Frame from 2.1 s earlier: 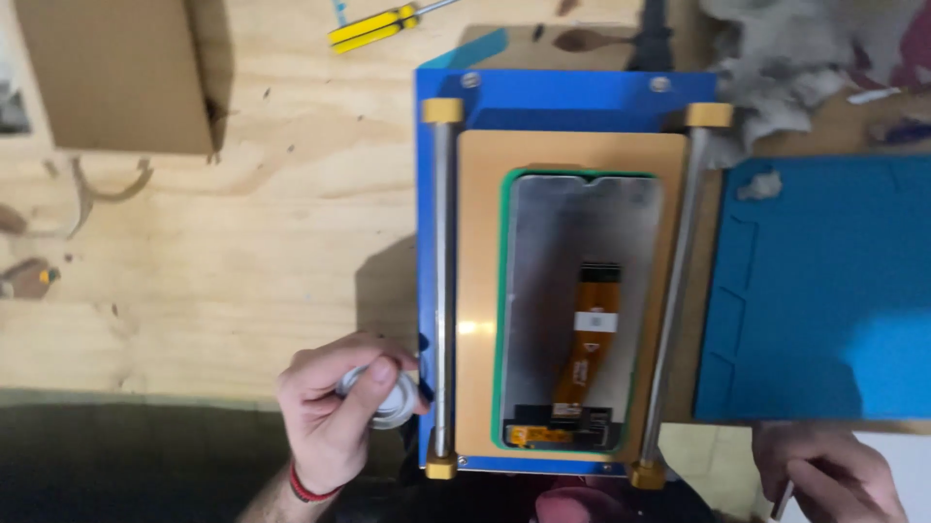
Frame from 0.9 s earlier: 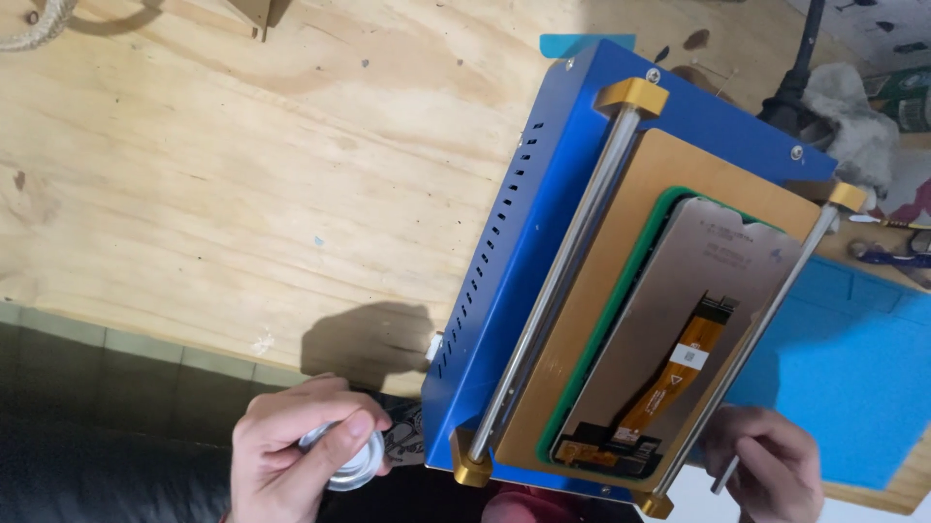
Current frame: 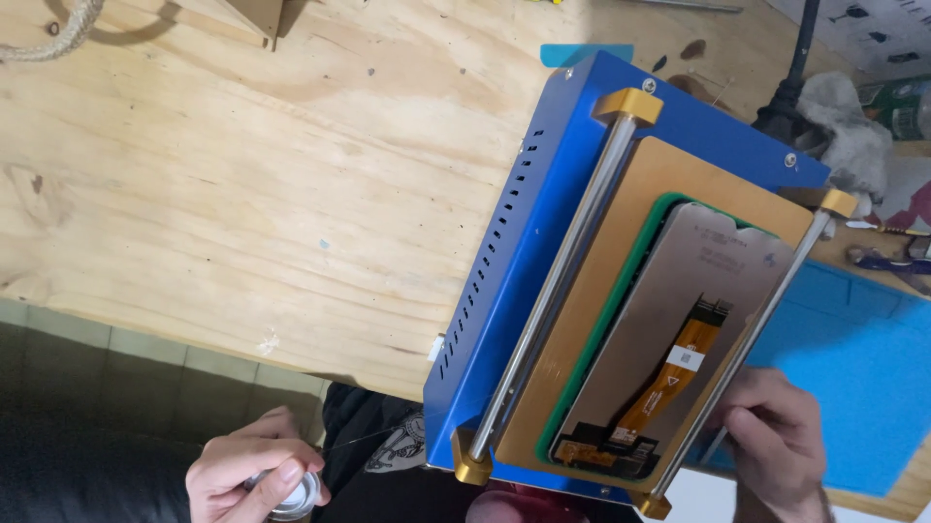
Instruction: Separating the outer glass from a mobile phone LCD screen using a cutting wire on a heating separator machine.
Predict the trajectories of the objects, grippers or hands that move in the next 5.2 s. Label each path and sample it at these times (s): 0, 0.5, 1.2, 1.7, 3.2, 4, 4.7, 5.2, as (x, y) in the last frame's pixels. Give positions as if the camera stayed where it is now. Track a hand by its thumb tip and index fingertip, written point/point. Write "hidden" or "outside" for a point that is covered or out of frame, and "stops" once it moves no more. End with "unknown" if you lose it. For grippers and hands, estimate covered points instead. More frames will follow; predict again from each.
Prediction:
small silver spool of cutting wire: (285, 491) (266, 494) (268, 429) (284, 413) (427, 340) (430, 340) (427, 379) (397, 409)
thin metal rod wire handle: (717, 440) (707, 428) (705, 443) (708, 464) outside outside outside (750, 510)
left hand: (302, 468)/(321, 468) (278, 471)/(301, 476) (268, 406)/(290, 398) (283, 389)/(303, 380) (443, 329)/(429, 319) (464, 330)/(455, 338) (468, 347)/(471, 369) (436, 372)/(443, 405)
right hand: (736, 409)/(712, 420) (729, 402)/(703, 409) (719, 412)/(692, 428) (718, 436)/(692, 453) (705, 495)/(674, 518) (683, 516)/outside (760, 495)/(732, 507) (772, 479)/(747, 489)

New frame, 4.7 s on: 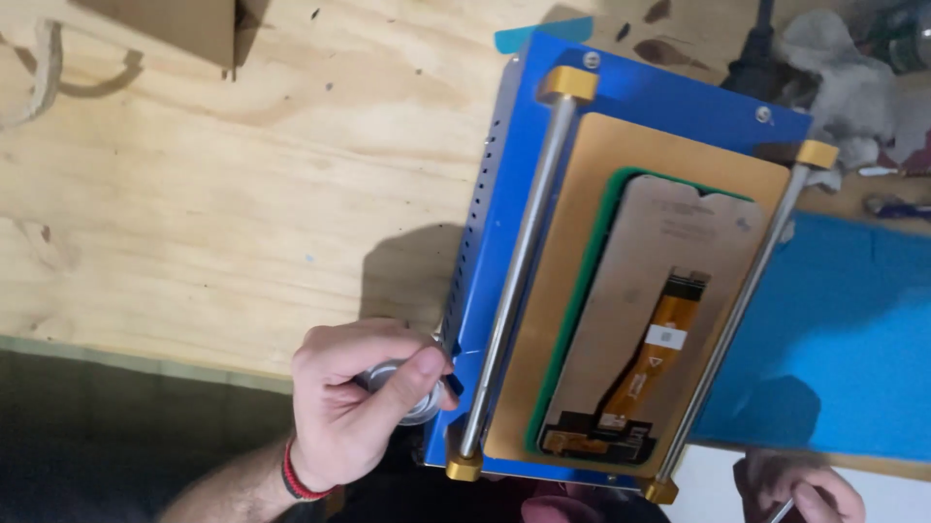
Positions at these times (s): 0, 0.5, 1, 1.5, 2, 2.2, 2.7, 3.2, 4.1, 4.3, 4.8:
small silver spool of cutting wire: (402, 392) (379, 424) (342, 460) (306, 500) (286, 519) outside (255, 487) (231, 448) (290, 419) (309, 407) (319, 374)
thin metal rod wire handle: (783, 510) (784, 493) (771, 471) (758, 447) (738, 433) (728, 431) (718, 429) (703, 422) (694, 443) (698, 452) (703, 479)
left hand: (438, 357)/(449, 377) (413, 384)/(427, 415) (371, 417)/(391, 455) (337, 458)/(354, 482) (307, 482)/(323, 519) (299, 491)/outside (306, 516)/outside (219, 459)/(218, 422) (299, 417)/(286, 374) (300, 412)/(315, 389) (325, 359)/(331, 355)
right hand: (796, 476)/(768, 491) (805, 459)/(779, 472) (783, 424)/(764, 454) (760, 402)/(751, 429) (748, 388)/(737, 412) (739, 384)/(728, 407) (735, 385)/(716, 402) (712, 390)/(693, 399) (701, 411)/(681, 425) (702, 421)/(685, 436) (706, 445)/(684, 463)

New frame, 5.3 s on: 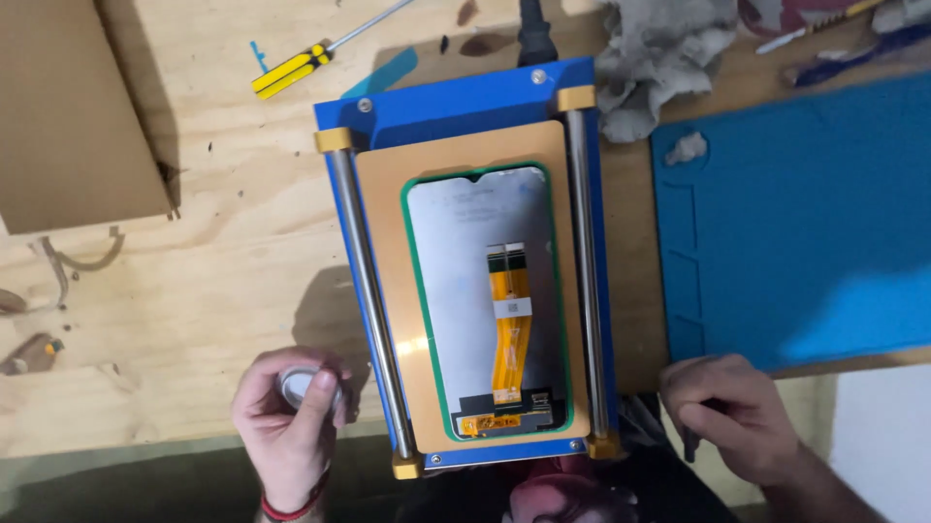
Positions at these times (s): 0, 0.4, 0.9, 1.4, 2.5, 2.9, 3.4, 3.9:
small silver spool of cutting wire: (310, 388) (322, 386) (332, 380) (342, 391) (323, 436) (323, 467) (317, 496) outside
thin metal rod wire handle: (691, 442) (703, 460) hidden hidden (815, 418) (793, 403) (742, 389) (724, 381)
left hand: (329, 375)/(321, 367) (318, 375)/(328, 374) (352, 384)/(342, 359) (341, 378)/(362, 378) (331, 408)/(359, 408) (330, 443)/(360, 440) (321, 477)/(355, 467) (328, 506)/(350, 499)
right hand: (682, 408)/(676, 429) (692, 430)/(687, 455) (692, 456)/(708, 490) (699, 468)/(722, 500) (825, 371)/(813, 399) (806, 367)/(788, 380) (743, 339)/(734, 373) (723, 341)/(720, 362)

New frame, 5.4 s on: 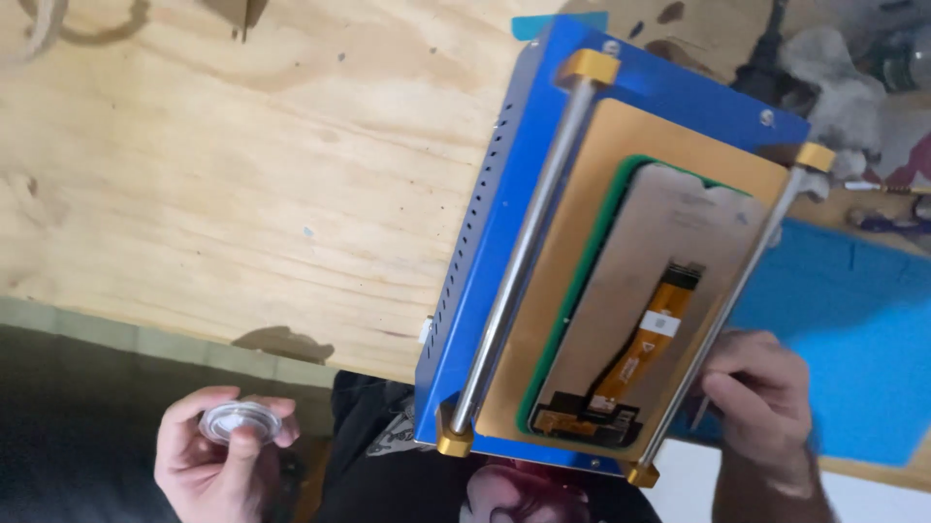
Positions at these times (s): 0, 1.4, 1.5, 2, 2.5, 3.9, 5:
small silver spool of cutting wire: (240, 423) (323, 372) (334, 367) (375, 349) (395, 346) (416, 328) (439, 331)
left hand: (248, 434)/(232, 401) (313, 350)/(325, 352) (324, 348)/(335, 351) (377, 348)/(377, 331) (406, 347)/(397, 330) (438, 324)/(429, 311) (459, 352)/(448, 325)
right hand: (714, 382)/(697, 389) (714, 420)/(696, 438) (709, 426)/(695, 447) (697, 452)/(678, 477) (681, 469)/(679, 499) (642, 518)/outside outside

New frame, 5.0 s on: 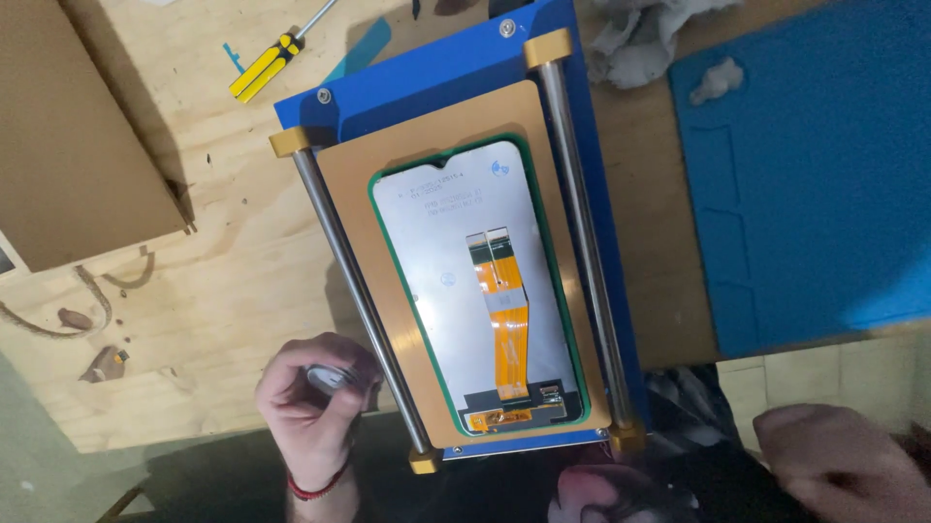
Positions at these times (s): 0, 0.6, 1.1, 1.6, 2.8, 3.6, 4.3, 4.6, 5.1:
small silver spool of cutting wire: (335, 379) (319, 419) (329, 454) (336, 484) outside outside (328, 488) (289, 460) (304, 435)
thin metal rod wire handle: hidden hidden (860, 426) (866, 425) (753, 376) (725, 338) (631, 367) (634, 374) hidden
left hand: (356, 389)/(352, 367) (328, 390)/(351, 391) (334, 421)/(370, 432) (334, 458)/(379, 463) (342, 516)/(371, 509) outside/(369, 520) (300, 484)/(322, 468) (270, 460)/(266, 452) (270, 432)/(290, 424)

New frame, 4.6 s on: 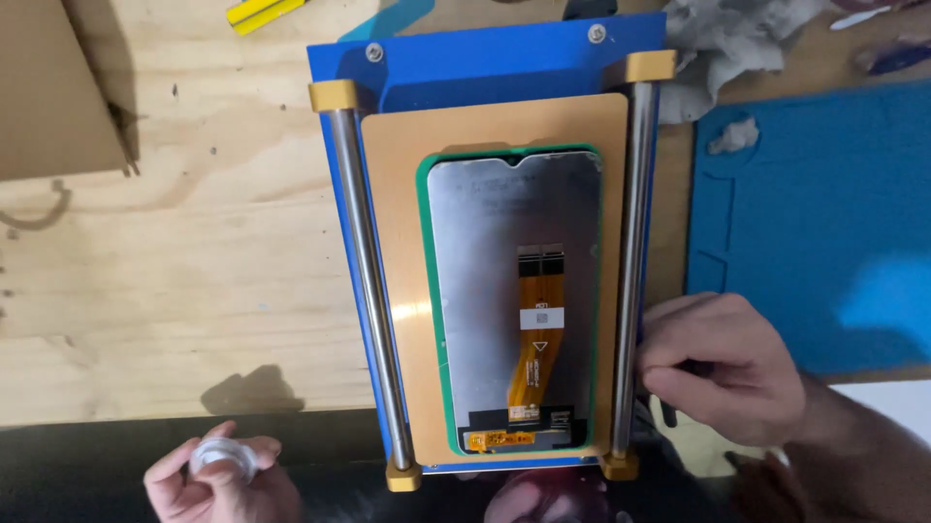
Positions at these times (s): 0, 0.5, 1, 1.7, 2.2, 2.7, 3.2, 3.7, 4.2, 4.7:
small silver spool of cutting wire: (223, 461) (248, 433) (260, 418) (287, 410) (298, 401) (314, 395) (313, 384) (329, 397) (334, 398) (341, 390)
left hand: (202, 460)/(191, 448) (208, 427)/(232, 419) (230, 409)/(249, 400) (264, 403)/(276, 394) (276, 390)/(290, 379) (299, 387)/(309, 372) (340, 386)/(304, 356) (346, 404)/(336, 380) (364, 391)/(350, 379) (360, 371)/(361, 372)
right hand: (646, 374)/(653, 392) (663, 394)/(662, 413) (665, 418)/(664, 441) (682, 450)/(681, 471) (671, 464)/(697, 491) (688, 476)/(717, 500) (686, 496)/outside (707, 510)/outside outside outside/(775, 498)

